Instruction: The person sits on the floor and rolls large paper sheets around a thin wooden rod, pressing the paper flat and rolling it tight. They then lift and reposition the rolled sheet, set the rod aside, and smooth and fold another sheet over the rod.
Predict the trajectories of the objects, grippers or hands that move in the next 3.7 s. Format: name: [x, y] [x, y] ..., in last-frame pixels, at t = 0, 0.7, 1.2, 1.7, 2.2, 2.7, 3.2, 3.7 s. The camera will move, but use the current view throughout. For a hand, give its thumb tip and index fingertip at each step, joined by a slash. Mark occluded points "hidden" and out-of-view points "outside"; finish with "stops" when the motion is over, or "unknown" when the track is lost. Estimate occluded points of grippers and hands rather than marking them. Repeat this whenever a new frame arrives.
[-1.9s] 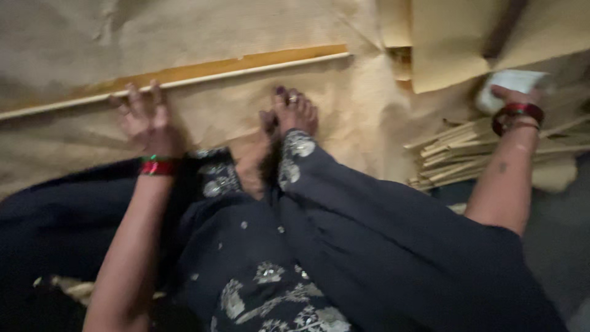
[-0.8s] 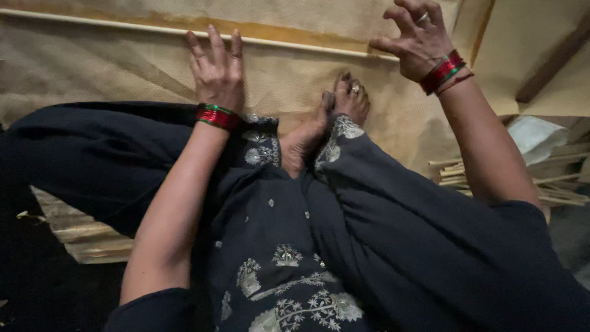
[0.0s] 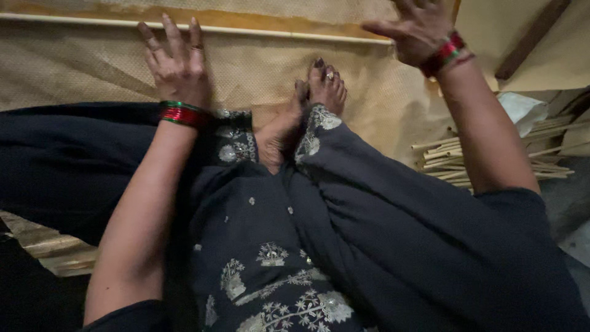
tan paper rolled around a thin rod: [180, 27] [179, 25] [181, 24] [182, 24] [182, 20] [197, 20] [203, 22] [185, 38]
left hand: [189, 52]/[193, 19] [185, 54]/[188, 21] [187, 53]/[192, 20] [194, 53]/[196, 21] [203, 45]/[204, 15] [213, 43]/[210, 10] [214, 46]/[213, 12] [200, 58]/[199, 24]
right hand: [404, 32]/[374, 29] [424, 32]/[387, 32] [420, 34]/[394, 31] [416, 33]/[387, 36] [322, 17]/[287, 15] [307, 11]/[269, 10] [286, 33]/[265, 19] [256, 25]/outside

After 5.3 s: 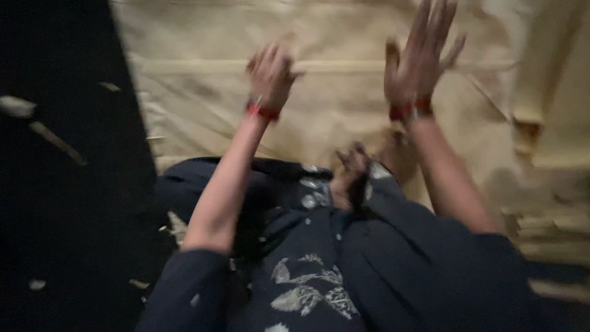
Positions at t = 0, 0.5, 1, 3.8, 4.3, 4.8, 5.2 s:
tan paper rolled around a thin rod: [327, 66] [320, 122] [320, 62] [330, 124] [331, 93] [320, 100] [315, 121]
left hand: [302, 73]/[289, 63] [276, 110]/[254, 89] [257, 3]/outside [254, 124]/[230, 105] [234, 60]/[206, 43] [284, 105]/[271, 87] [277, 104]/[249, 83]
right hand: [390, 40]/[430, 0] [405, 104]/[444, 79] [430, 11]/outside [419, 128]/[449, 98] [420, 60]/[455, 28] [427, 108]/[453, 79] [403, 107]/[443, 78]

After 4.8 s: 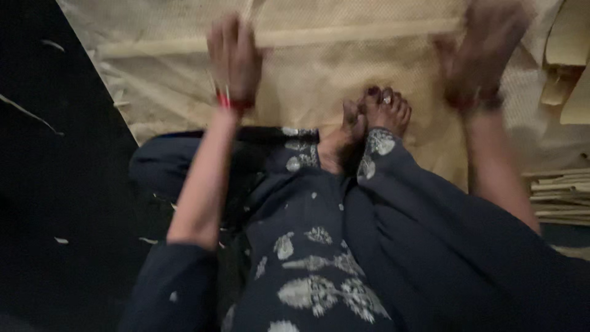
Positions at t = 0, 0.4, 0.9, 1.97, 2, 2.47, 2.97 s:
tan paper rolled around a thin rod: [309, 37] [304, 64] [310, 40] outside outside [323, 82] [324, 28]
left hand: [267, 46]/[247, 23] [259, 44]/[220, 19] [266, 13]/outside outside outside [281, 75]/[247, 47] outside
right hand: [441, 39]/outside [411, 40]/outside [420, 17]/outside unknown

